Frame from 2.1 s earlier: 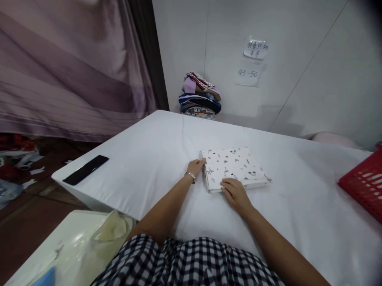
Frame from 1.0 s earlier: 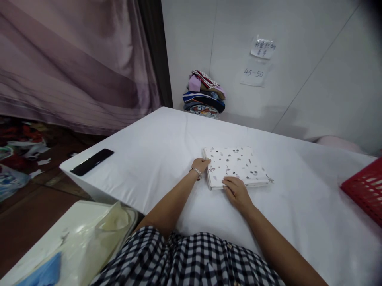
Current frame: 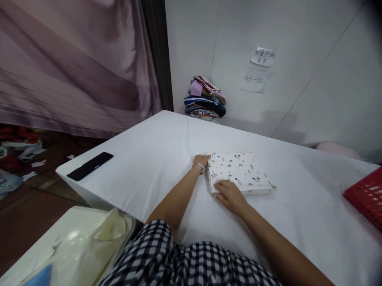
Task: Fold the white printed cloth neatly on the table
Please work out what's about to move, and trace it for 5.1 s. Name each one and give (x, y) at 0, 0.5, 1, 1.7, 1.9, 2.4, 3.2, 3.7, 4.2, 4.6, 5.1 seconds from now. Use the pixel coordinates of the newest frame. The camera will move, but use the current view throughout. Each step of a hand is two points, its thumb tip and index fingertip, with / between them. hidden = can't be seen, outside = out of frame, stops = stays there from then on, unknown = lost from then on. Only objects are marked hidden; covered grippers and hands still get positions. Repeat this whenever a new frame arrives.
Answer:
folded white printed cloth: (239, 172) (238, 171) (243, 174) (244, 174) (244, 173) (243, 174) (242, 174) (243, 174) (243, 174) (243, 174) (250, 179)
left hand: (210, 157)/(207, 162) (203, 154)/(205, 153) (205, 173)/(211, 171) (208, 175)/(215, 173) (209, 175)/(214, 173) (208, 177)/(214, 175) (208, 179)/(210, 178) (207, 180)/(211, 177) (209, 180)/(213, 177) (210, 182)/(213, 179) (237, 217)/(245, 210)
right hand: (216, 192)/(214, 188) (215, 199)/(212, 188) (258, 205)/(250, 202) (234, 197)/(228, 189) (233, 196)/(228, 188) (233, 196)/(230, 188) (234, 197)/(230, 188) (234, 197)/(230, 188) (234, 197)/(230, 188) (237, 199)/(231, 190) (263, 208)/(257, 197)

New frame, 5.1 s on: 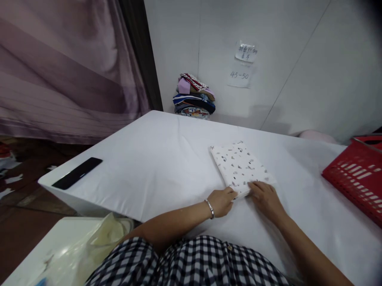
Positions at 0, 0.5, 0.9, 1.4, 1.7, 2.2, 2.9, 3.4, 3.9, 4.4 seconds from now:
folded white printed cloth: (241, 168) (243, 170) (250, 172) (250, 171) (247, 170) (239, 168) (223, 159) stops
left hand: (231, 204)/(237, 198) (234, 205)/(241, 200) (223, 172)/(218, 174) (229, 178)/(221, 181) (223, 177)/(216, 180) (212, 162)/(206, 163) (206, 148)/(199, 139) (221, 174)/(220, 170) (236, 180)/(237, 177) (244, 171)/(243, 172)
right hand: (253, 193)/(248, 185) (255, 203)/(247, 198) (284, 201)/(281, 193) (278, 191)/(280, 184) (277, 193)/(276, 186) (260, 195)/(259, 187) (250, 173)/(247, 172) (248, 181)/(245, 174) (251, 178)/(248, 177) (248, 177)/(249, 180)

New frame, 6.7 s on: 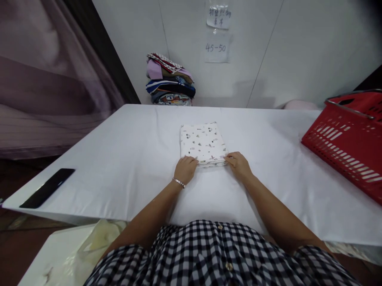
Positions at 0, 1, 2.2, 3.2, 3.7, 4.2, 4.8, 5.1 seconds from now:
folded white printed cloth: (203, 144) (202, 145) (203, 145) (204, 147) (210, 148) (211, 148) (213, 149) (217, 148)
left hand: (196, 164)/(199, 163) (192, 165)/(195, 162) (186, 169)/(192, 163) (187, 172)/(187, 168) (206, 178)/(210, 174) (181, 140)/(179, 137) (184, 148)/(181, 153) (195, 158)/(189, 165)
right hand: (227, 160)/(222, 159) (226, 160)/(223, 159) (228, 164)/(222, 161) (215, 167)/(209, 164) (234, 163)/(225, 159) (216, 175)/(209, 171) (235, 174)/(226, 169) (249, 165)/(241, 162)

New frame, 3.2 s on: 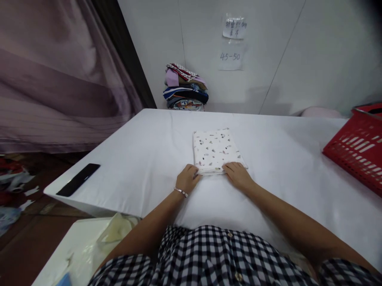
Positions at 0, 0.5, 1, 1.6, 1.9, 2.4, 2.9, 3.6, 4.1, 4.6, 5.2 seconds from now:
folded white printed cloth: (217, 151) (223, 152) (224, 152) (225, 153) (230, 153) (235, 155) (237, 155) stops
left hand: (199, 174)/(198, 171) (218, 182)/(221, 178) (194, 143)/(192, 140) (197, 151)/(194, 155) (207, 162)/(201, 168) (213, 168)/(211, 169) (228, 176)/(229, 175) (206, 160)/(210, 160) (206, 161)/(212, 156) (216, 175)/(218, 173) (219, 164)/(217, 165)
right hand: (227, 171)/(221, 168) (246, 169)/(237, 165) (228, 180)/(220, 175) (248, 181)/(239, 175) (263, 173)/(254, 169) (240, 178)/(235, 173) (261, 173)/(256, 170) (248, 182)/(242, 181) (247, 185)/(241, 181) (263, 181)/(257, 178) (252, 181)/(247, 176)

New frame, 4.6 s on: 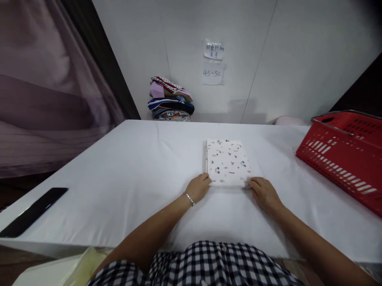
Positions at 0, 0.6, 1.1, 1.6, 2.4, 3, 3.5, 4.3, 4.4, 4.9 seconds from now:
folded white printed cloth: (228, 164) (227, 163) (228, 163) (228, 164) (228, 163) (227, 163) (231, 166) (239, 165) (238, 165) (241, 163)
left hand: (208, 186)/(210, 185) (211, 175)/(208, 176) (212, 154)/(208, 157) (211, 147)/(207, 151) (206, 142)/(205, 145) (206, 147)/(202, 141) unknown
right hand: (253, 187)/(247, 185) (242, 189)/(237, 184) (223, 186)/(218, 183) (223, 185)/(218, 182) (224, 185)/(218, 181) (223, 188)/(217, 181) (240, 190)/(234, 189) (270, 173)/(264, 168) (263, 174)/(257, 168) (235, 188)/(228, 183)

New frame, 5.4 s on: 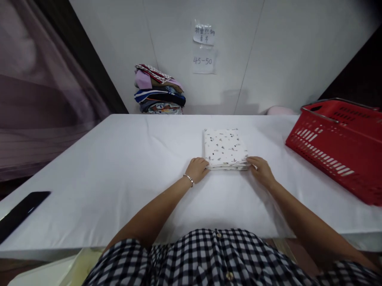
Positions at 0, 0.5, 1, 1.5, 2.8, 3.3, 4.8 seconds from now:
folded white printed cloth: (225, 149) (226, 149) (226, 148) (226, 147) (223, 152) (220, 152) (221, 158)
left hand: (208, 169)/(209, 167) (213, 166)/(215, 165) (215, 166)/(217, 164) (216, 168)/(217, 165) (203, 167)/(209, 161) (203, 171)/(209, 170) (203, 174)/(205, 175)
right hand: (252, 165)/(245, 161) (246, 165)/(241, 162) (246, 166)/(242, 163) (246, 168)/(242, 164) (226, 178)/(220, 176) (237, 167)/(230, 164) (242, 177)/(237, 175)

